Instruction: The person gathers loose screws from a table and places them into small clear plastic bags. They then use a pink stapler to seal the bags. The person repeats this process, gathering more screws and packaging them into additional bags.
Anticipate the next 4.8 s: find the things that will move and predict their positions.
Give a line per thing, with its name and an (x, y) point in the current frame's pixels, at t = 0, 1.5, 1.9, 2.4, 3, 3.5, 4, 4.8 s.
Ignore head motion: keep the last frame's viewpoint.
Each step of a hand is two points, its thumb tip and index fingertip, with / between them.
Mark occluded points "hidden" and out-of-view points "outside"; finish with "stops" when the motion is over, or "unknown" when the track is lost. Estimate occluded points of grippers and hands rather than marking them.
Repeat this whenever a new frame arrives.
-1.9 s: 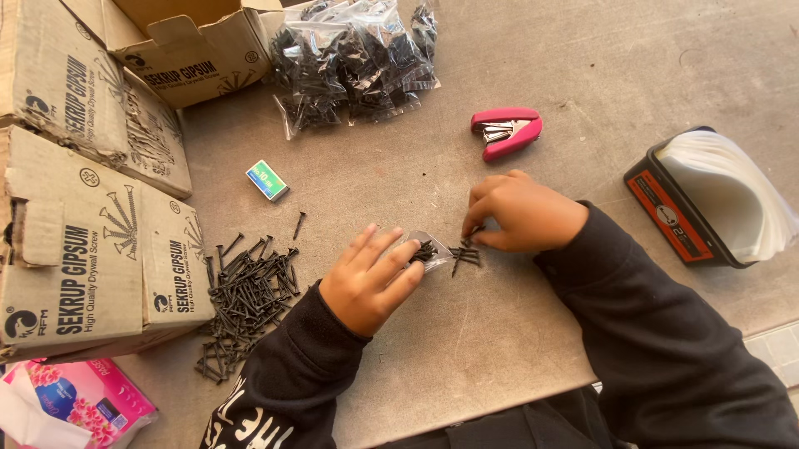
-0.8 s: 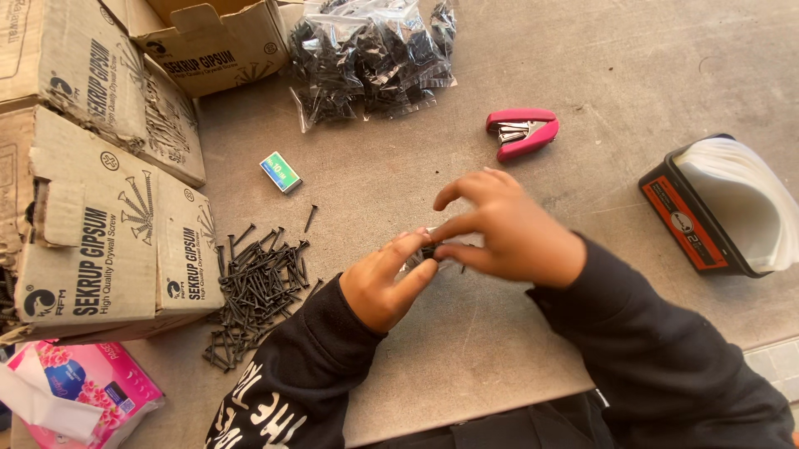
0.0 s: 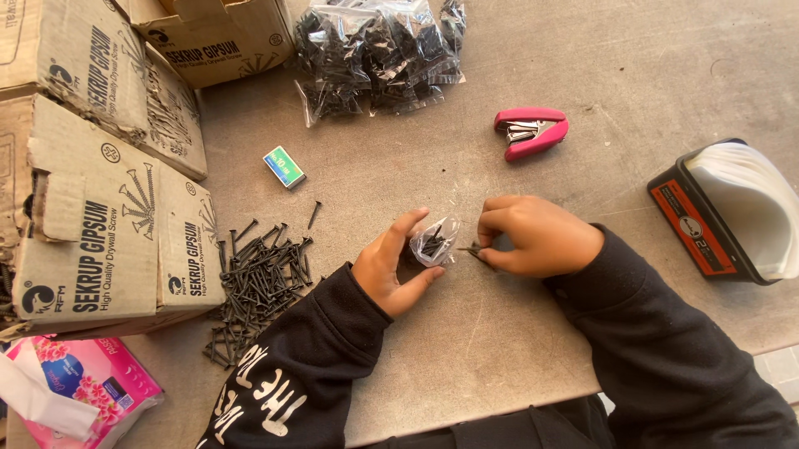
small clear plastic bag of screws: (431, 244) (437, 255) (423, 256) (421, 255) (418, 250) (416, 244) (416, 244) (403, 253)
small bunch of black screws: (473, 251) (443, 253) (438, 251) (433, 249) (425, 245) (418, 243) (417, 243) hidden
single black screw: hidden hidden (443, 221) (429, 216) (455, 209) (455, 209) (463, 217) hidden
left hand: (439, 270)/(422, 209) (443, 263)/(451, 267) (434, 268)/(439, 269) (433, 260)/(441, 261) (423, 260)/(429, 262) (401, 260)/(411, 260) (403, 259)/(409, 257) (419, 270)/(389, 196)
right hand: (484, 255)/(493, 249) (452, 251)/(452, 240) (441, 258)/(437, 249) (435, 231)/(448, 236) (438, 247)/(436, 239) (475, 243)/(479, 240) (473, 218)/(478, 202) (415, 245)/(402, 242)

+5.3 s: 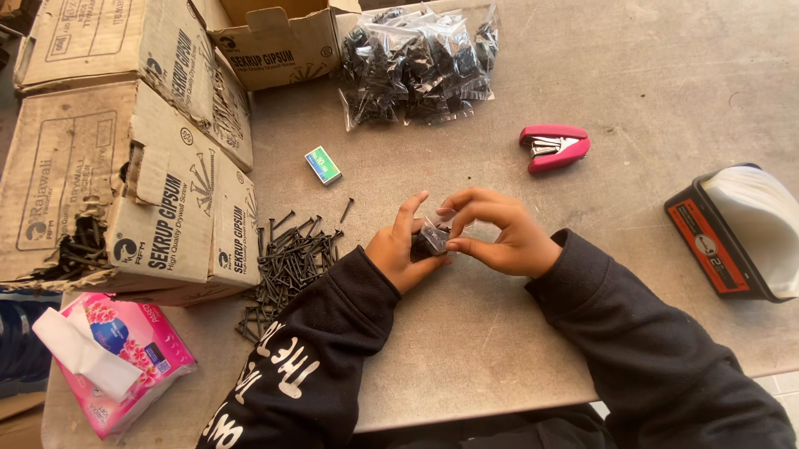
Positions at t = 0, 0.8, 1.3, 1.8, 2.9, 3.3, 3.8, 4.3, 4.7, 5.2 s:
small clear plastic bag of screws: (431, 239) (435, 235) (435, 241) (439, 239) (446, 238) (447, 240) (451, 241) (447, 238) (444, 243) (455, 235)
left hand: (444, 261)/(427, 195) (446, 258)/(431, 193) (446, 261)/(438, 203) (450, 260)/(443, 222) (455, 265)/(448, 226) (453, 265)/(450, 227) (453, 266)/(450, 227) (453, 266)/(450, 227) (456, 263)/(448, 226) (475, 257)/(464, 214)
right hand: (445, 244)/(449, 237) (455, 207)/(458, 194) (460, 215)/(460, 212) (474, 225)/(472, 204) (480, 211)/(477, 217) (477, 217)/(483, 221) (468, 231)/(477, 230) (467, 229)/(470, 220) (494, 215)/(504, 176) (463, 214)/(463, 215)

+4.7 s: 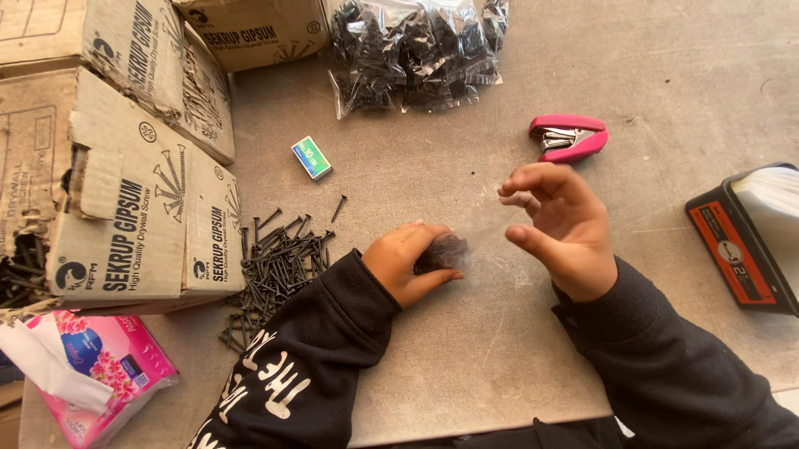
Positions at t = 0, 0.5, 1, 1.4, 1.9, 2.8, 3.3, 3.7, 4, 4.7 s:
small clear plastic bag of screws: (447, 251) (460, 249) (463, 253) (464, 256) (461, 258) (463, 258) (457, 261) (456, 265) stops
left hand: (459, 273)/(452, 233) (482, 274)/(470, 223) (462, 227)/(462, 223) (463, 238)/(467, 232) (459, 243)/(464, 237) (459, 239)/(461, 237) (437, 236)/(437, 244) (453, 245)/(452, 231) (441, 244)/(443, 251) (438, 257)/(439, 261)
right hand: (505, 229)/(517, 183) (470, 226)/(470, 226) (471, 231)/(470, 220) (461, 242)/(459, 223) (458, 240)/(455, 232) (474, 238)/(478, 226) (484, 247)/(482, 261) (465, 254)/(469, 235) (481, 249)/(490, 258) (496, 253)/(491, 263)

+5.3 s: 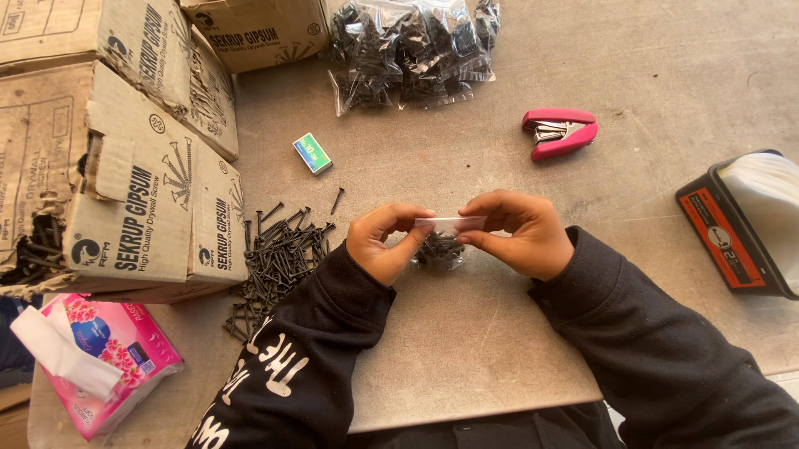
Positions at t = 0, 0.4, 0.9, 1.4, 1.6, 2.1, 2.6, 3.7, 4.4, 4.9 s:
small clear plastic bag of screws: (442, 244) (442, 243) (439, 239) (446, 239) (447, 238) (440, 239) (449, 236) (499, 212) (504, 231) (516, 241)
pink stapler: (561, 131) (561, 131) (561, 131) (561, 131) (561, 131) (561, 131) (561, 131) (524, 170) (537, 194) (529, 212)
left hand: (436, 224)/(431, 215) (425, 222)/(426, 220) (429, 222)/(429, 215) (434, 221)/(437, 215) (428, 219)/(434, 223) (431, 212)/(435, 202) (449, 222)/(446, 201) (497, 184)/(496, 182) (496, 213)/(499, 207) (521, 227)/(524, 222)
right hand: (459, 238)/(463, 214) (468, 224)/(474, 221) (462, 231)/(462, 226) (468, 220)/(469, 221) (471, 220)/(465, 227) (464, 225)/(460, 224) (473, 223)/(473, 207) (535, 196)/(526, 188) (588, 205)/(565, 197) (555, 241)/(541, 231)

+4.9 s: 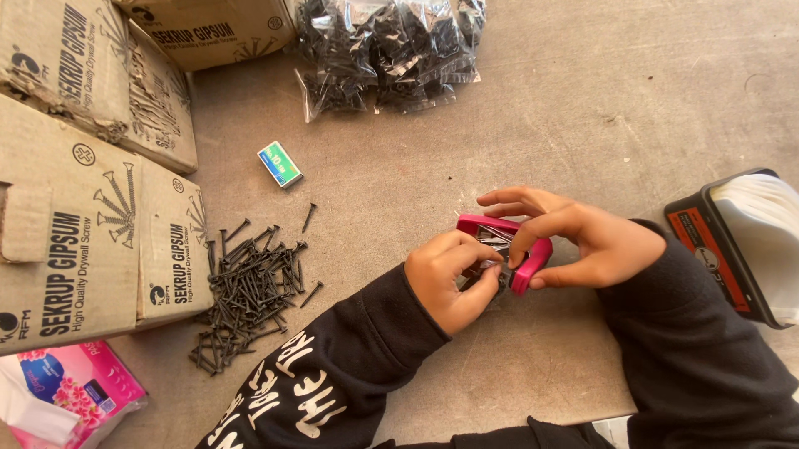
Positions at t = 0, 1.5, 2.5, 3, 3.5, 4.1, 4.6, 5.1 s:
small clear plastic bag of screws: (491, 279) (481, 281) (474, 269) (481, 259) (483, 262) (484, 253) stops
pink stapler: (506, 246) (516, 247) (486, 220) (496, 212) (496, 211) (489, 193) (488, 198) (503, 185)
left hand: (496, 264)/(499, 260) (496, 263)/(495, 240) (500, 251)/(473, 214) (486, 236)/(468, 195) (478, 235)/(468, 228) (473, 232)/(455, 213) (480, 234)/(452, 210) (476, 231)/(465, 227)
right hand: (530, 286)/(516, 272) (523, 267)/(506, 232) (496, 159)/(474, 197) (515, 138)/(486, 181) (484, 154)/(473, 176) (481, 229)/(510, 149) (486, 239)/(503, 149) (499, 227)/(523, 144)

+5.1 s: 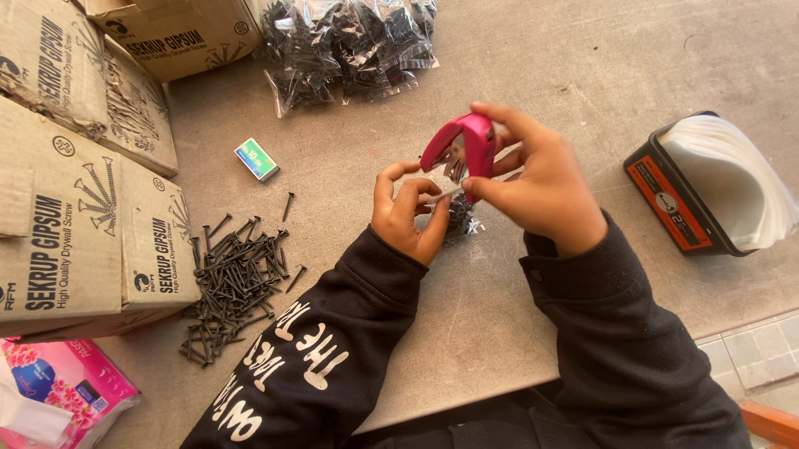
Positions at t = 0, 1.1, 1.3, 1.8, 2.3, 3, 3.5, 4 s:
small clear plastic bag of screws: (457, 215) (431, 177) (422, 171) (394, 77) (364, 27) hidden hidden hidden
pink stapler: (462, 146) (491, 134) stops
green and blue staple box: (256, 160) (256, 160) (256, 160) (256, 160) (256, 160) (256, 160) (256, 160) (234, 179)
pile of loose black screws: (237, 282) (237, 282) (237, 282) (237, 282) (237, 282) (237, 282) (237, 282) (278, 252)
left hand: (445, 195)/(434, 192) (399, 172)/(387, 165) (428, 185)/(410, 172) (376, 147)/(360, 137) (405, 160)/(383, 146) (361, 90)/(351, 13) (362, 98)/(340, 36) (316, 265)/(249, 186)
right hand: (463, 184)/(474, 105) (416, 196)/(428, 159) (414, 187)/(420, 155) (398, 107)/(401, 94) (359, 49)/(384, 40) (348, 46)/(328, 11) (373, 86)/(354, 25) (337, 211)/(305, 192)

